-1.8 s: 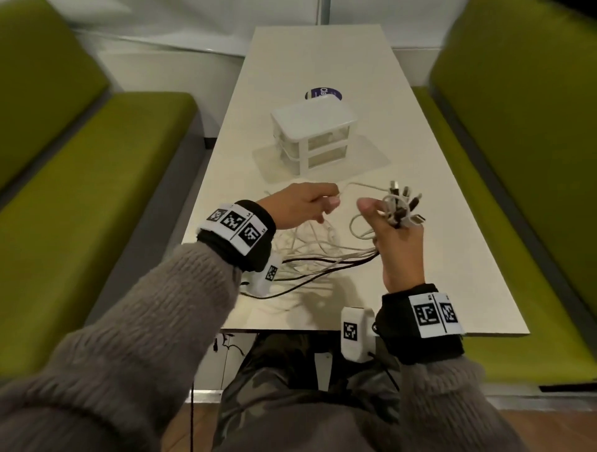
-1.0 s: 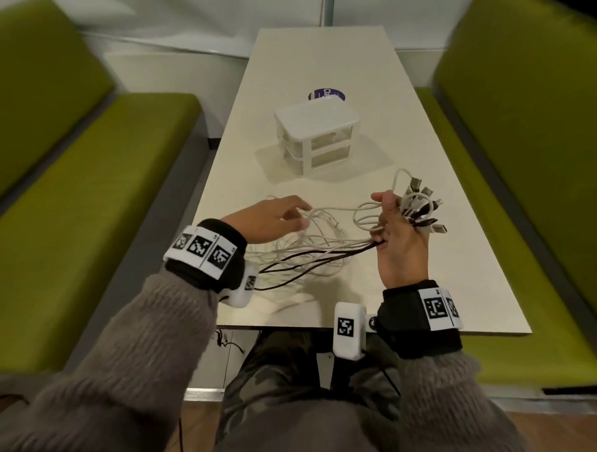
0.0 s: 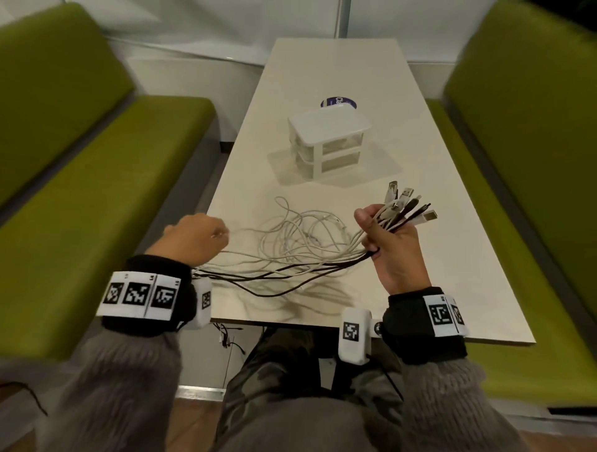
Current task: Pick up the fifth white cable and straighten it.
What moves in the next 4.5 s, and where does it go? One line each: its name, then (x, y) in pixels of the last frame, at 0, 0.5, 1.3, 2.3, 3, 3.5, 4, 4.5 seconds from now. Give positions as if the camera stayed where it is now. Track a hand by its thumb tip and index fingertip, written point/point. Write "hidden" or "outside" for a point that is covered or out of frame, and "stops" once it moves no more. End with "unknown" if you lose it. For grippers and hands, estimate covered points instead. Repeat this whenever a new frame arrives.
bundle of black and white cables: (340, 262) (348, 259) (336, 240) (325, 216) (308, 231) (329, 269) (352, 273) (359, 270)
white cable: hidden hidden hidden (312, 246) (312, 246) (312, 246) (312, 246) (349, 226)
left hand: (228, 233)/(229, 236) (336, 228)/(330, 240) (312, 249)/(296, 191) (247, 249)/(239, 258) (269, 255)/(264, 245) (249, 240)/(263, 217) (346, 223)/(333, 226) (340, 208)/(331, 215)
right hand: (361, 213)/(369, 212) (367, 228)/(350, 207) (373, 197)/(359, 211) (410, 156)/(399, 184) (376, 172)/(366, 200) (394, 218)/(399, 240) (389, 232)/(397, 250) (396, 231)/(400, 249)

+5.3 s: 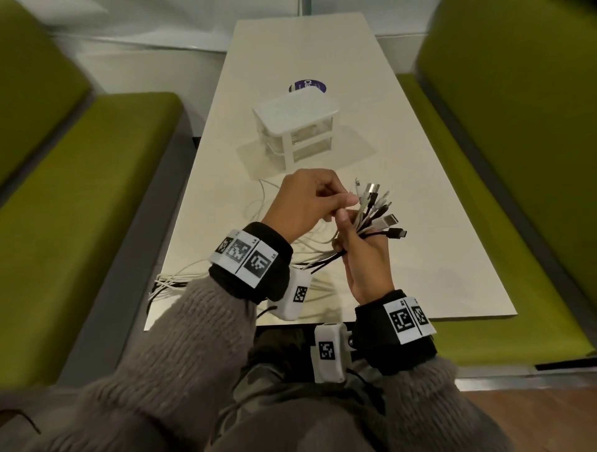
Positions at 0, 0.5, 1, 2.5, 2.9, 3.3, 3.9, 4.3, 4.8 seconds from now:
bundle of black and white cables: (326, 258) (329, 254) (325, 264) (318, 261) (325, 264) (312, 267) (314, 265) (316, 264) (309, 266)
white cable: (322, 233) (318, 230) (316, 230) (314, 226) (317, 207) (310, 199) (329, 220) (327, 219) (349, 177)
left hand: (356, 198)/(345, 202) (317, 230)/(307, 241) (320, 197)/(319, 209) (290, 222)/(291, 233) (280, 208)/(282, 216) (313, 220)/(325, 219) (302, 222)/(304, 221) (308, 210)/(309, 206) (321, 212)/(321, 208)
right hand: (340, 209)/(336, 216) (375, 206)/(365, 219) (357, 198)/(342, 215) (367, 207)/(352, 214) (363, 207)/(361, 214) (312, 212)/(320, 208) (354, 209)/(337, 223) (336, 204)/(340, 206) (297, 212)/(312, 213)

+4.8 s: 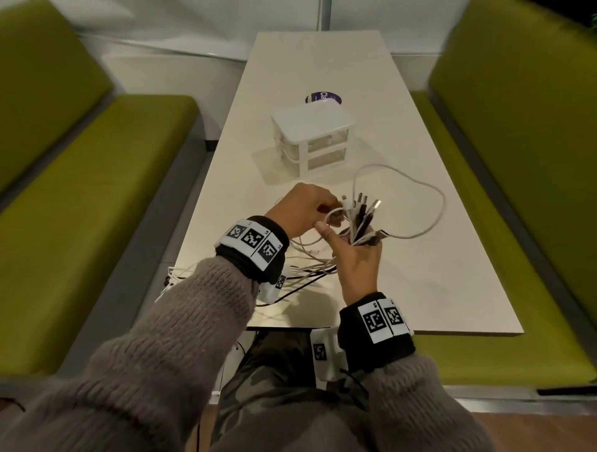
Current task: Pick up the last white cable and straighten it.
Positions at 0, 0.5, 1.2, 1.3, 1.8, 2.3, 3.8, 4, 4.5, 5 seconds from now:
bundle of black and white cables: (322, 270) (321, 265) (333, 265) (331, 266) (322, 266) (323, 259) (314, 263) (312, 266) (305, 265) (328, 271)
white cable: (373, 186) (337, 226) (342, 214) (339, 213) (342, 216) (334, 211) (324, 217) (286, 244) (275, 246) (339, 200)
left hand: (335, 219)/(335, 216) (319, 227)/(316, 219) (310, 210)/(309, 219) (302, 202)/(300, 220) (331, 217)/(331, 222) (315, 215)/(313, 213) (329, 222)/(336, 201) (266, 192)/(276, 208) (152, 267)/(155, 256) (359, 199)/(362, 180)
right hand: (314, 217)/(327, 219) (361, 208)/(346, 229) (388, 209)/(371, 220) (385, 210)/(378, 221) (329, 207)/(347, 219) (351, 205)/(360, 213) (329, 205)/(334, 210) (356, 200)/(351, 211) (384, 199)/(369, 226) (376, 200)/(350, 238)

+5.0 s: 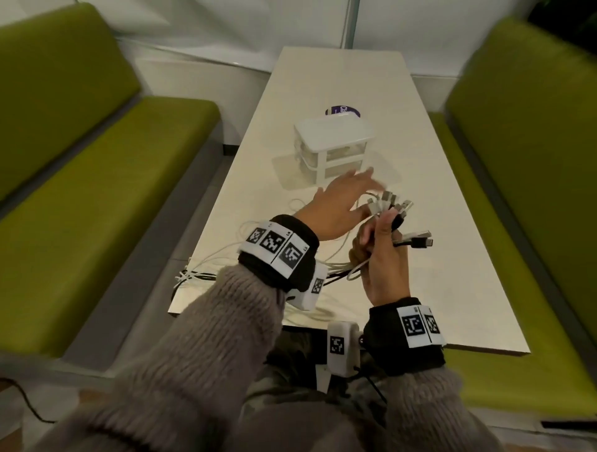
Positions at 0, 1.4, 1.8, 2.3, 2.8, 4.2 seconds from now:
bundle of black and white cables: (343, 271) (335, 273) (316, 259) (320, 254) (312, 244) (344, 266)
white cable: (359, 205) (329, 220) (270, 245) hidden hidden hidden
left hand: (377, 206)/(380, 189) (295, 187)/(291, 205) (226, 234)/(213, 255) (319, 263)/(304, 264) (206, 266)/(202, 272) (230, 262)/(240, 266)
right hand: (394, 207)/(367, 241) (358, 220)/(368, 230) (416, 200)/(401, 238) (399, 179)/(378, 221) (469, 169)/(434, 208) (421, 242)/(425, 238)

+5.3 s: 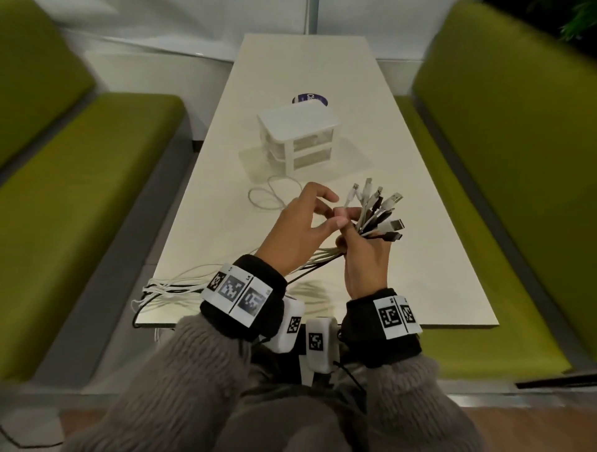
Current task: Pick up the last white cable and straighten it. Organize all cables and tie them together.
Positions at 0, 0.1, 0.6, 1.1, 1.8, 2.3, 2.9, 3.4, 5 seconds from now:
bundle of black and white cables: (322, 257) (322, 258) (328, 250) (310, 252) (315, 255) (307, 256) (300, 259) (307, 256) hidden
white cable: (278, 194) (275, 204) (303, 219) (272, 211) (221, 221) (248, 215) (240, 241) (257, 236) hidden
left hand: (343, 214)/(336, 201) (340, 220)/(337, 212) (304, 233)/(279, 255) (187, 219)/(170, 232) (64, 205)/(69, 222) (125, 255)/(141, 251) (110, 243)/(95, 254) (115, 302)/(119, 252) (118, 155)/(127, 155)
right hand: (341, 211)/(342, 212) (346, 210)/(344, 214) (386, 202)/(378, 212) (425, 196)/(413, 210) (451, 199)/(441, 214) (424, 199)/(422, 214) (425, 196)/(416, 208) (428, 197)/(418, 209) unknown

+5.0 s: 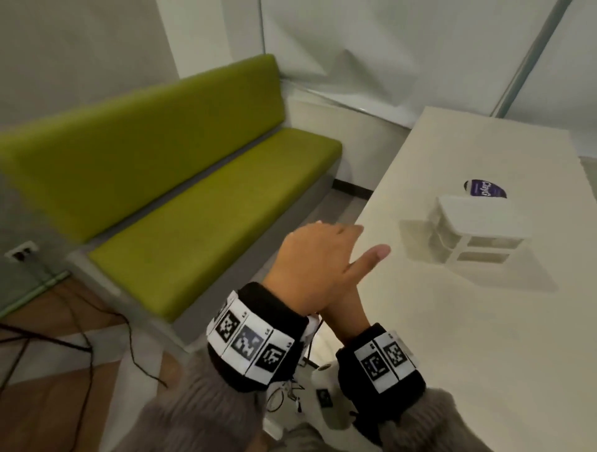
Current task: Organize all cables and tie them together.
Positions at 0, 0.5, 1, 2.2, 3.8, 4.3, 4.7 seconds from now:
bundle of black and white cables: hidden hidden (256, 255) (233, 244) hidden (234, 232) (259, 266)
left hand: (386, 249)/(363, 231) (304, 187)/(291, 211) (263, 219)/(256, 193) (261, 267)/(244, 221) unknown

